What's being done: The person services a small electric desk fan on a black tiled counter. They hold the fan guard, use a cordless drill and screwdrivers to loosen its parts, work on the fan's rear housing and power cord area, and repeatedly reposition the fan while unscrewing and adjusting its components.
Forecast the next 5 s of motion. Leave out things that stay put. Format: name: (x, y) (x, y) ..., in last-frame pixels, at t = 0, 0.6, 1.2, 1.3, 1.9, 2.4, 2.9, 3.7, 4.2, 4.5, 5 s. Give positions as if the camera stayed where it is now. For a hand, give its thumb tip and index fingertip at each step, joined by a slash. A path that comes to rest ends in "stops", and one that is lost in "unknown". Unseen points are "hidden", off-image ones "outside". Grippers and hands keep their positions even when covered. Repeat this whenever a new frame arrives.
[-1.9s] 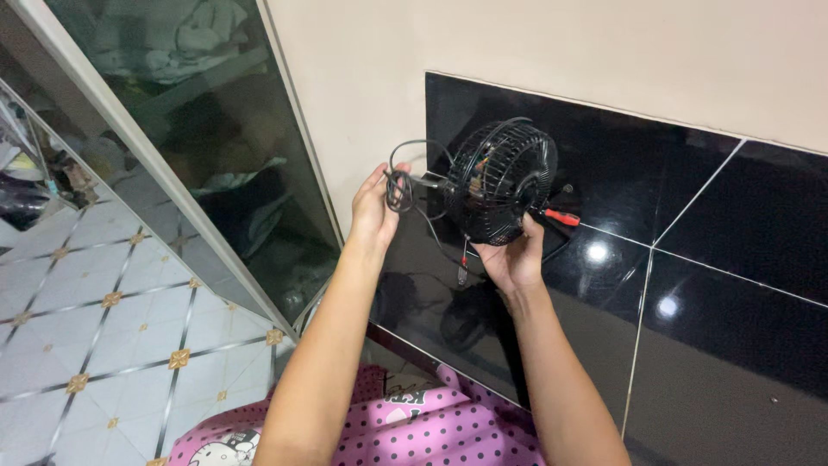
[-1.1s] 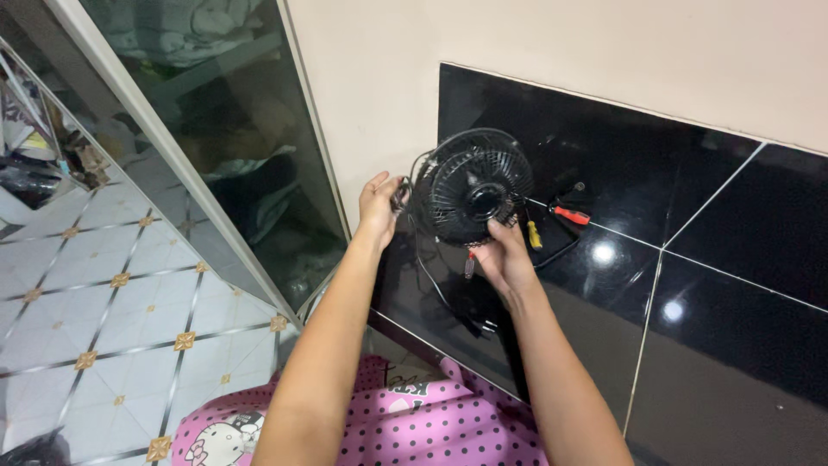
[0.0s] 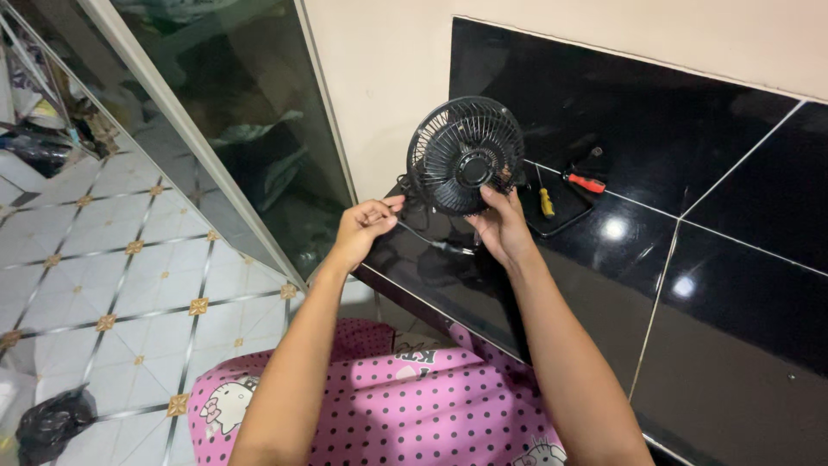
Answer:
black desk fan head with round guard: (466, 155) (469, 156) (467, 156) (463, 161) (449, 173) (451, 172) (463, 167) (455, 151) (447, 86) (459, 94) (466, 132)
black U-shaped fan stand: (569, 214) (569, 214) (569, 214) (569, 214) (571, 215) (573, 216) (573, 211) (577, 196) (487, 226) (475, 228) (466, 228)
left hand: (397, 219)/(396, 214) (425, 226)/(416, 225) (442, 190)/(431, 169) (451, 192)/(436, 171) (428, 195)/(428, 179) (426, 190)/(436, 177) (440, 184)/(463, 175) (426, 170)/(459, 155) (422, 93)/(454, 96) (436, 102)/(460, 109) (447, 155)/(445, 139)
right hand: (486, 190)/(487, 166) (490, 188)/(491, 167) (483, 188)/(495, 165) (478, 192)/(495, 169) (510, 185)/(521, 201) (523, 232)/(529, 223) (521, 228)/(531, 225) (543, 197)/(550, 197) (471, 245)/(482, 247) (450, 255)/(457, 252) (423, 239)/(415, 225)

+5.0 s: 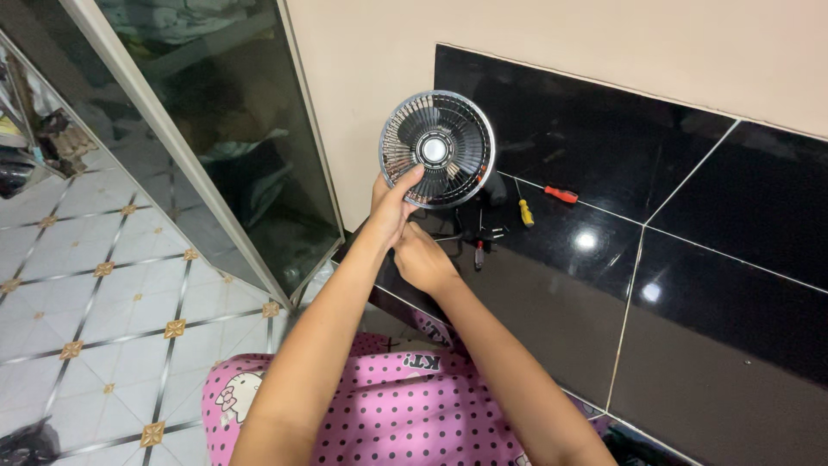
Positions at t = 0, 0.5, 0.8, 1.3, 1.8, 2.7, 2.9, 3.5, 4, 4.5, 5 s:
black desk fan head with round guard: (436, 149) (434, 170) (431, 173) (423, 182) (422, 184) (428, 182) (436, 179) (473, 156) (414, 187) (414, 202) (426, 191)
black U-shaped fan stand: (440, 238) (435, 246) (435, 246) (435, 246) (435, 246) (435, 246) (435, 246) (419, 245) stops
left hand: (418, 169)/(416, 155) (414, 191)/(418, 178) (405, 192)/(410, 180) (392, 200)/(410, 187) (388, 199)/(411, 186) (405, 203)/(409, 187) (409, 200)/(408, 183) (383, 203)/(367, 189) (395, 213)/(392, 197) (389, 211)/(385, 199) (377, 211)/(385, 200)
right hand: (398, 250)/(391, 236) (467, 237)/(468, 229) (466, 243)/(466, 233) (482, 232)/(479, 224) (462, 204)/(458, 188) (438, 205)/(455, 185) (449, 203)/(460, 187) (500, 184)/(472, 168) (440, 214)/(442, 184) (446, 214)/(435, 207) (462, 202)/(442, 199)

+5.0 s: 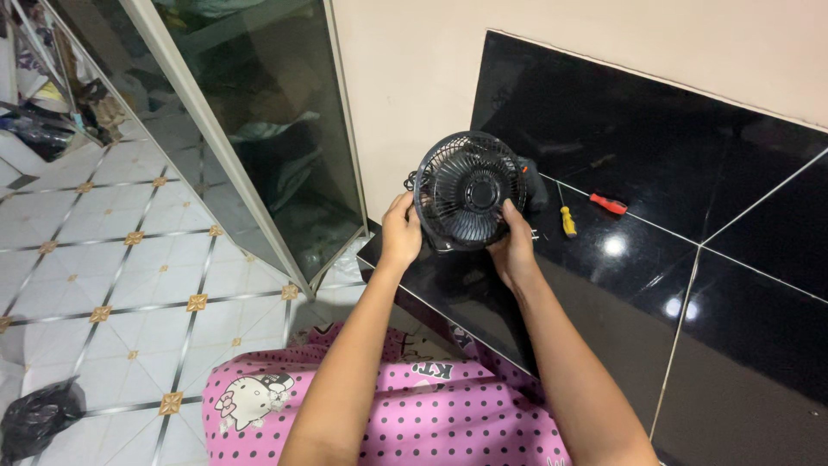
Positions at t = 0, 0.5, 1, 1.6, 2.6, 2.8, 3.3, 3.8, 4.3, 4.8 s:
black desk fan head with round guard: (470, 190) (463, 190) (467, 187) (461, 188) (451, 197) (447, 196) (451, 191) (442, 183) (429, 190) (427, 192)
left hand: (415, 207)/(424, 196) (416, 208)/(423, 192) (414, 205)/(425, 199) (449, 176)/(431, 169) (428, 190)/(412, 174) (420, 188)/(402, 187) (413, 185)/(404, 178) (418, 189)/(411, 181) (392, 190)/(415, 182) (388, 190)/(411, 183)
right hand: (509, 205)/(486, 200) (503, 200)/(481, 199) (507, 197)/(484, 195) (489, 197)/(472, 204) (471, 211)/(501, 183) (463, 216)/(499, 184) (458, 221)/(493, 181) (451, 224)/(494, 179) (440, 235)/(471, 230) (436, 245)/(443, 225)

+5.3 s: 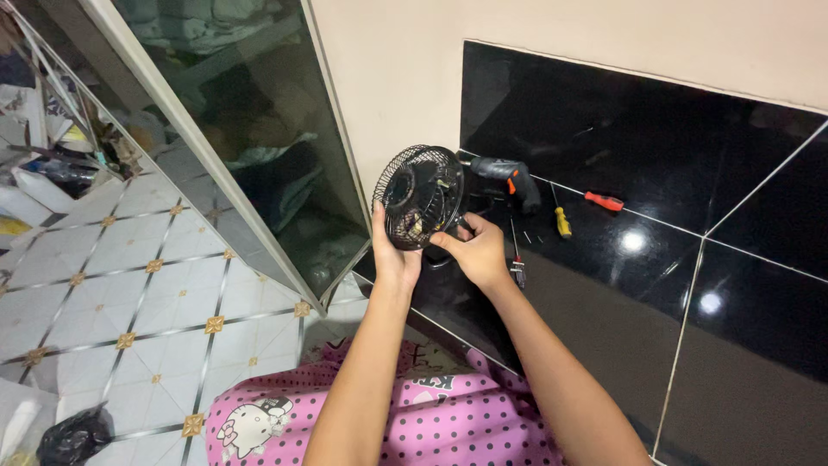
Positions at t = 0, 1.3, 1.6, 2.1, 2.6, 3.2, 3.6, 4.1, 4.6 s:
black desk fan head with round guard: (420, 197) (417, 207) (414, 206) (416, 199) (410, 202) stops
left hand: (375, 204)/(402, 189) (377, 217)/(401, 202) (372, 216)/(400, 200) (380, 218)/(404, 202) (367, 221)/(395, 203) (362, 223)/(387, 202) (367, 221)/(391, 202) (370, 221)/(392, 204) (374, 222)/(394, 208)
right hand: (433, 237)/(459, 238) (422, 261)/(436, 245) (419, 257)/(455, 250) (418, 244)/(432, 228) (429, 242)/(437, 238) (439, 235)/(448, 238) (435, 239)/(443, 242) (438, 240)/(447, 239) (442, 237)/(456, 223)

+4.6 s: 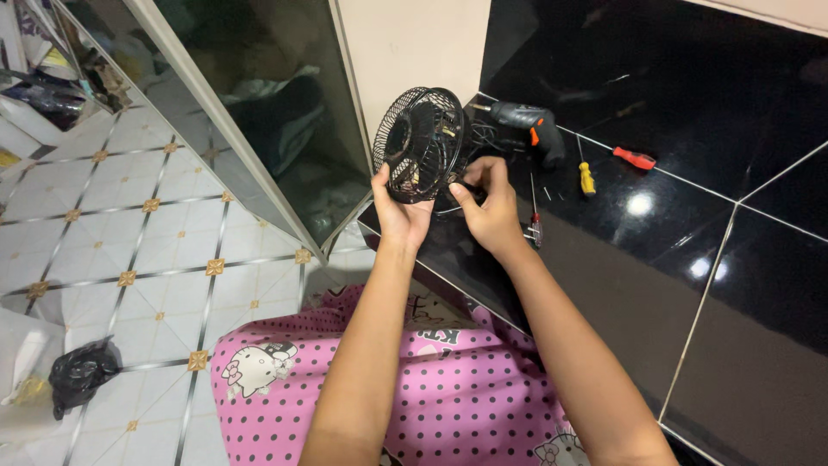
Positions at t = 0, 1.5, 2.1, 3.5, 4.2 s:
black desk fan head with round guard: (420, 145) (459, 146) (463, 152) (458, 152) (455, 153)
left hand: (383, 166)/(405, 152) (391, 154)/(400, 147) (389, 127)/(394, 132) (392, 147)/(404, 145) (390, 149)/(401, 146)
right hand: (456, 186)/(472, 172) (482, 161)/(512, 134) (504, 160)/(510, 134) (490, 154)/(525, 155) (468, 156)/(508, 156)

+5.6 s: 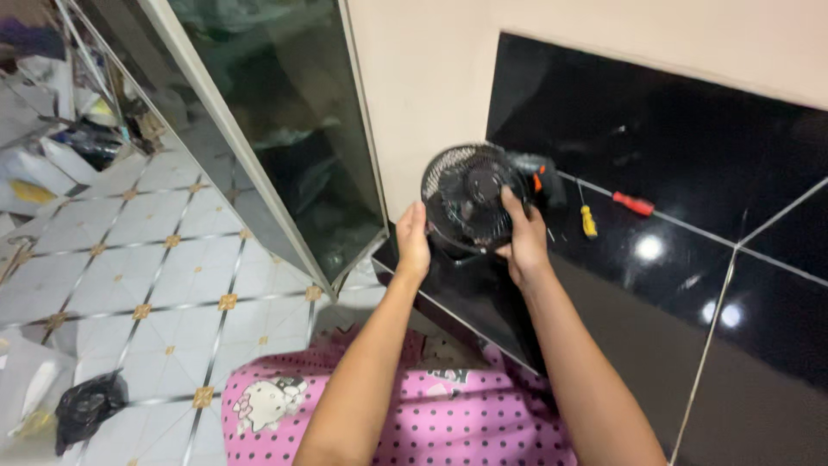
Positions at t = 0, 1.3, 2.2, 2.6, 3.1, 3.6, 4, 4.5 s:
black desk fan head with round guard: (476, 197) (480, 180) (473, 182) (481, 183) stops
left hand: (417, 200)/(435, 209) (431, 206)/(437, 214) (434, 216)/(438, 224) (431, 213)/(440, 229) (442, 216)/(440, 232) (442, 220)/(443, 227) (465, 226)/(443, 231) (467, 221)/(444, 232)
right hand: (507, 190)/(503, 189) (530, 184)/(492, 184) (506, 186)/(491, 182) (505, 190)/(495, 187) stops

